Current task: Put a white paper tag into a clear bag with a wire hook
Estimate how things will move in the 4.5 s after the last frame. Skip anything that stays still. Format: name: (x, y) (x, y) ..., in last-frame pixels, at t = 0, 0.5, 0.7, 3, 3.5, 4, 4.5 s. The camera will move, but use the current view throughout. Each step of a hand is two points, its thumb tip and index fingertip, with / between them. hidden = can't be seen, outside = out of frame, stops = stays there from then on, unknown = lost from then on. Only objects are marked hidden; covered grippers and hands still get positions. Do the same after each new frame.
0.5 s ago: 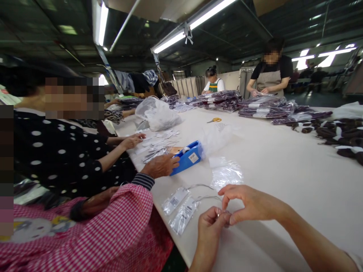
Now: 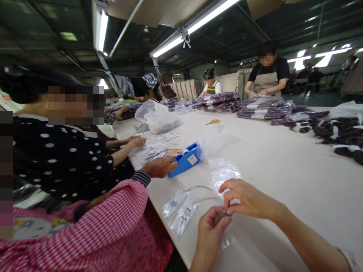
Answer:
clear plastic bag: (227, 229) (221, 216) (218, 216) hidden (217, 225) (211, 230) (211, 227)
left hand: (231, 215)/(230, 215) (217, 208)/(223, 206) (215, 208)/(220, 205) (224, 244)/(226, 236) (217, 225)/(223, 223) (211, 226)/(212, 220) unknown
right hand: (228, 211)/(230, 214) (221, 206)/(228, 211) (220, 211)/(225, 217) (217, 243)/(216, 256) (221, 213)/(209, 211) (224, 194)/(218, 193) (188, 185)/(188, 190)

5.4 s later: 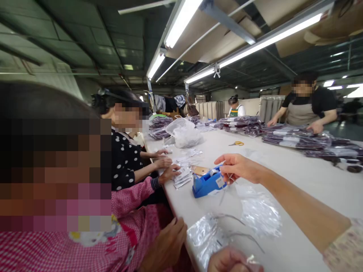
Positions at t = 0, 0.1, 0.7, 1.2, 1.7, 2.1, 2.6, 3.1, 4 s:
clear plastic bag: (251, 261) (238, 247) outside outside outside outside (270, 267) outside outside
white paper tag with cord: (222, 198) (232, 204) (283, 264) (290, 268) (289, 263) (282, 262) (306, 242) (315, 243) (311, 256)
left hand: (188, 242)/(197, 236) (200, 247)/(206, 245) outside outside outside outside outside outside outside
right hand: (220, 171)/(216, 166) (226, 168)/(221, 163) (269, 199)/(252, 185) (326, 260)/(300, 227) (301, 258)/outside (298, 265)/outside (327, 243)/(319, 244) (340, 247)/(333, 245) (336, 260)/(327, 257)

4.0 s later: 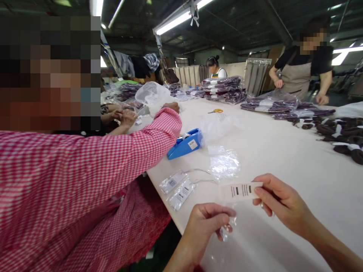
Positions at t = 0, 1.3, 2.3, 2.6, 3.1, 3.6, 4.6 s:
clear plastic bag: (227, 226) (228, 226) (223, 219) (225, 221) (232, 229) (235, 227) (184, 204)
white paper tag with cord: (240, 191) (240, 199) (241, 202) (242, 204) (242, 207) (237, 219) (185, 204)
left hand: (231, 217)/(234, 215) (229, 210)/(233, 220) (223, 206)/(230, 207) (227, 210)/(233, 209) (232, 213)/(236, 217) (234, 212)/(235, 214) (187, 207)/(184, 189)
right hand: (257, 190)/(252, 190) (256, 197)/(252, 199) (258, 197)/(247, 198) (258, 199)/(247, 201) (251, 198)/(247, 195) (242, 203)/(245, 209) (199, 189)/(202, 193)

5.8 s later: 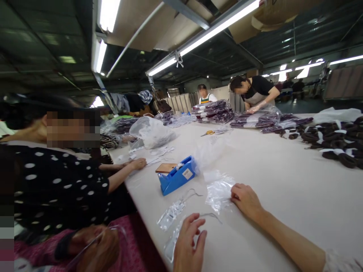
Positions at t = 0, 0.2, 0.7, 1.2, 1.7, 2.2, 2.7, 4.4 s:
clear plastic bag: hidden hidden (230, 188) (221, 210) (217, 217) (223, 224) (221, 230) (224, 242)
left hand: (205, 230)/(206, 223) (211, 232)/(211, 227) (211, 220)/(210, 215) (215, 214)/(217, 219) (218, 232)/(214, 222) (220, 228)/(225, 236) (217, 230)/(220, 239) (221, 240)/(231, 229)
right hand: (233, 198)/(233, 200) (235, 195)/(234, 198) (237, 182)/(237, 188) (227, 204)/(224, 212) (222, 213)/(223, 221) (222, 212)/(219, 222) (226, 240)/(225, 224) unknown

